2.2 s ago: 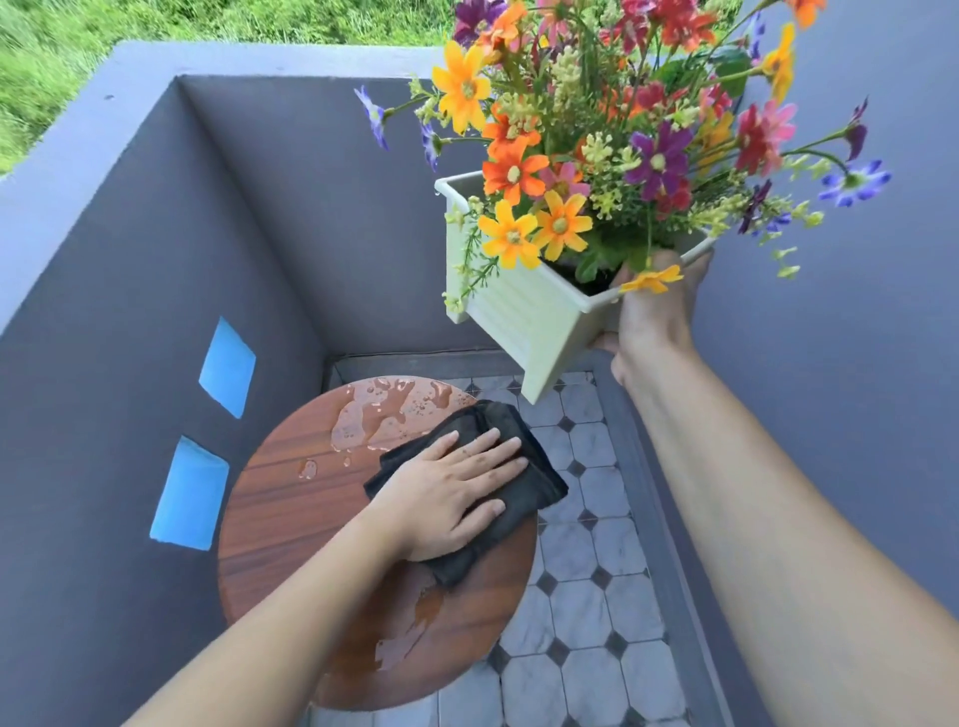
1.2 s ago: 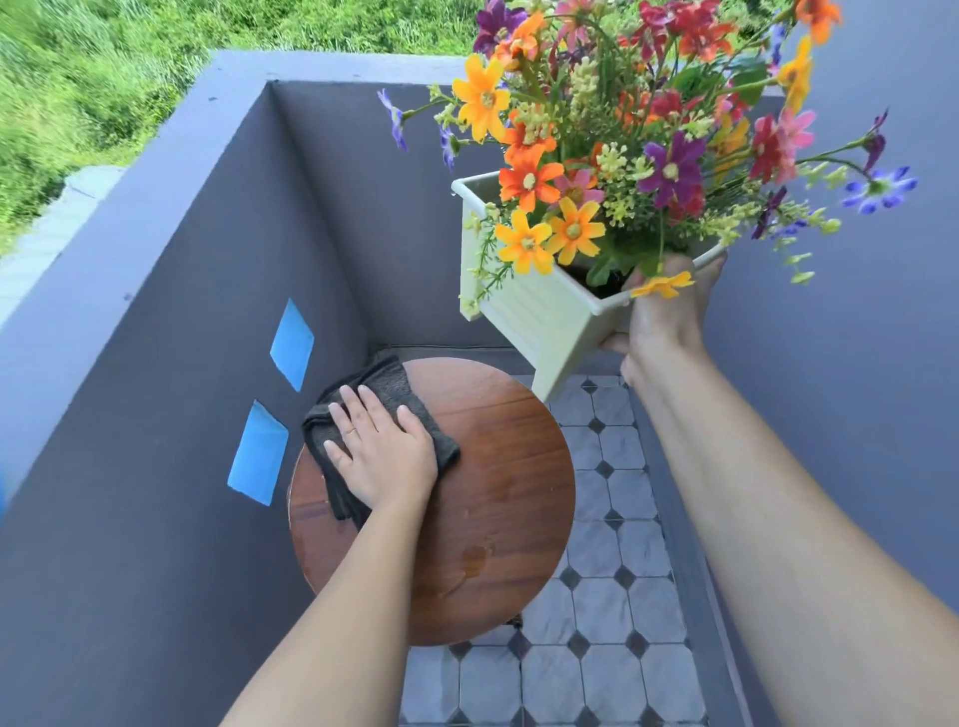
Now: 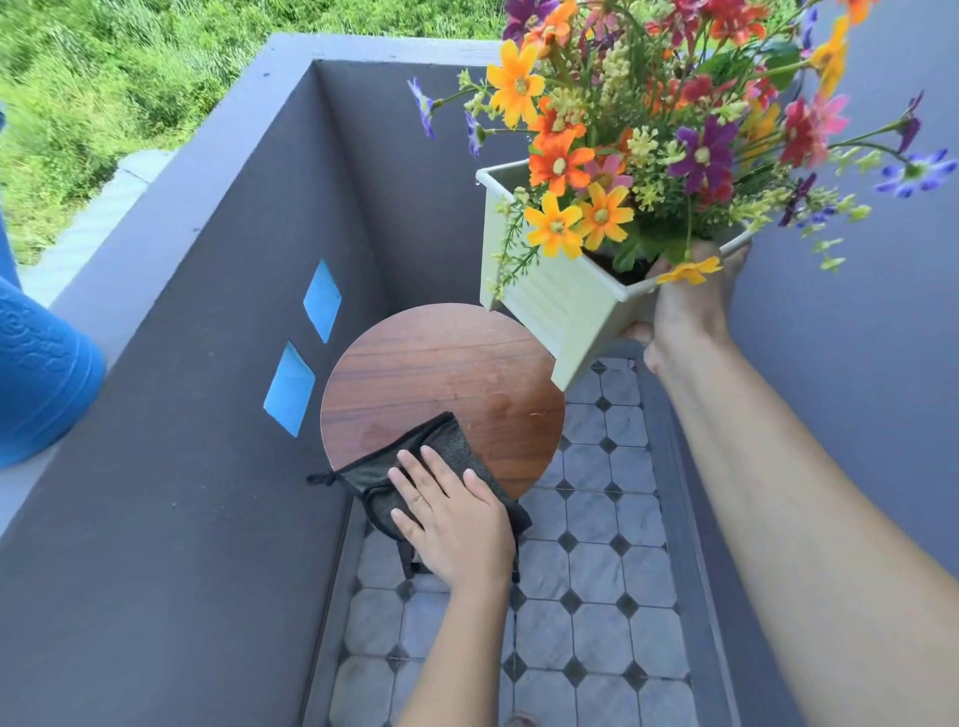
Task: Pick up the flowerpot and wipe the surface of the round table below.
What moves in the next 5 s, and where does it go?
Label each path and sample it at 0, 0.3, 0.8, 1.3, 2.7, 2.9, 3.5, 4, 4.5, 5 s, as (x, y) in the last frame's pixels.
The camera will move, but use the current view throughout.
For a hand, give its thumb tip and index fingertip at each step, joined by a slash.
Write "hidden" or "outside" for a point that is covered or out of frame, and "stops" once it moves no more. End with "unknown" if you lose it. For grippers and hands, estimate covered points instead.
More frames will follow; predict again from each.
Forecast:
white flowerpot with colorful flowers: (616, 235) (632, 237) (677, 250) (700, 260) (703, 218) (704, 217) (698, 236) (685, 246) (680, 253) (658, 252)
dark gray rag: (427, 487) (461, 479) (490, 472) (524, 431) (566, 387) (522, 395) (496, 393) (476, 354) (372, 355) (502, 448)
left hand: (474, 478)/(439, 466) (566, 498)/(482, 464) (569, 487)/(516, 448) (600, 400)/(541, 374) (544, 384)/(560, 372) (502, 386)/(515, 368) (531, 415)/(544, 385) (517, 357)/(522, 329) (407, 344)/(405, 322) (532, 458)/(539, 450)
right hand: (678, 259)/(739, 240) (691, 263)/(727, 245) (732, 277)/(754, 261) (759, 282)/(796, 268) (753, 245)/(786, 226) (758, 241)/(808, 223) (755, 256)/(802, 240) (728, 274)/(770, 252) (728, 284)/(770, 262) (701, 283)/(739, 261)

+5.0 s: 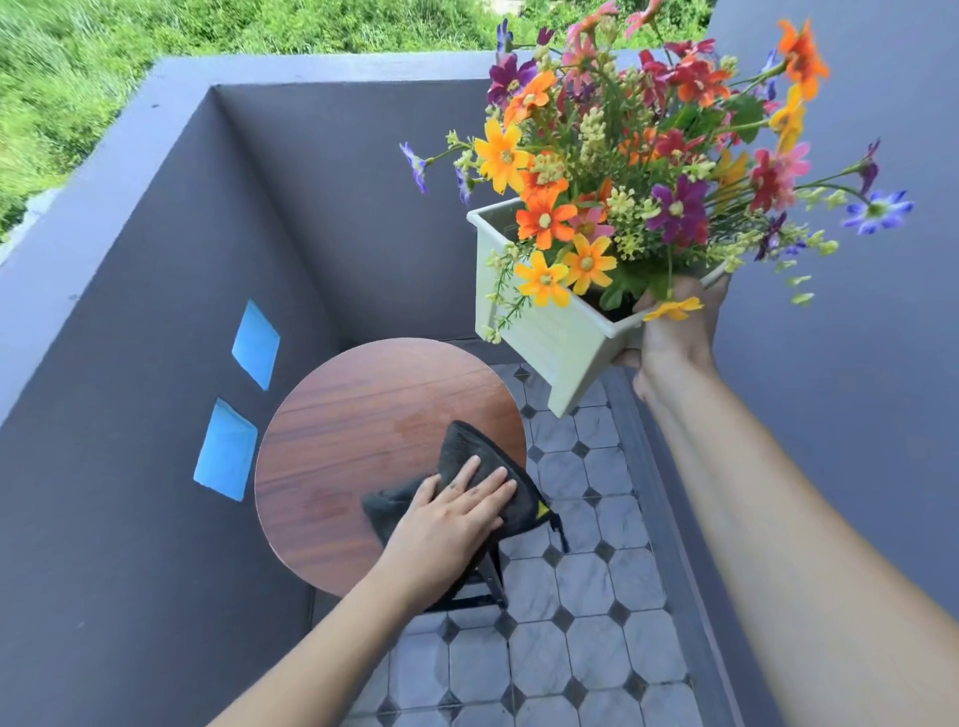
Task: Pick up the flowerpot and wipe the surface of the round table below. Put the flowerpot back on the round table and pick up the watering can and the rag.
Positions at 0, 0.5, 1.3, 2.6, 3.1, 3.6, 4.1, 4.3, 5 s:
white flowerpot with colorful flowers: (599, 273) (566, 276) (471, 308) (356, 443) (359, 429) (336, 432) stops
dark gray rag: (462, 498) (434, 394) (231, 507) (242, 468) (251, 449) (165, 587) outside outside hidden
left hand: (495, 507)/(503, 492) (462, 396)/(472, 369) (217, 504)/(216, 478) (253, 415)/(249, 399) (260, 400)/(254, 376) (168, 549)/(160, 529) outside outside unknown
right hand: (647, 303)/(683, 274) (612, 302)/(658, 273) (534, 323)/(574, 287) (424, 443)/(456, 342) (415, 438)/(464, 323) (387, 603)/(397, 571) outside outside unknown

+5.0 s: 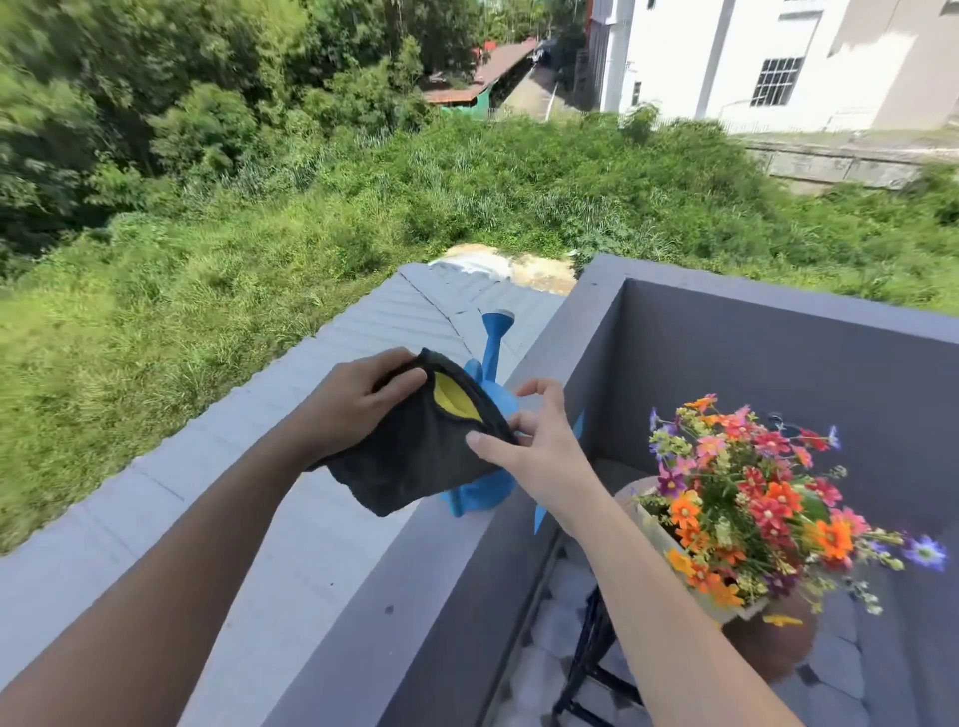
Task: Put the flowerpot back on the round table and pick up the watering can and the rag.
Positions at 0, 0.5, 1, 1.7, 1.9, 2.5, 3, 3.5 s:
dark gray rag: (417, 438) (483, 419) (487, 430) (521, 360) (627, 305) outside outside outside
blue watering can: (482, 447) (482, 447) (495, 447) (543, 370) (654, 325) outside outside outside
left hand: (430, 368)/(435, 381) (485, 356)/(460, 354) (511, 375)/(475, 406) (523, 314)/(496, 322) (643, 253)/(607, 264) outside outside outside
right hand: (469, 431)/(503, 394) (497, 448)/(501, 443) (521, 444)/(516, 413) (556, 365)/(575, 327) (687, 305)/(704, 261) outside outside outside

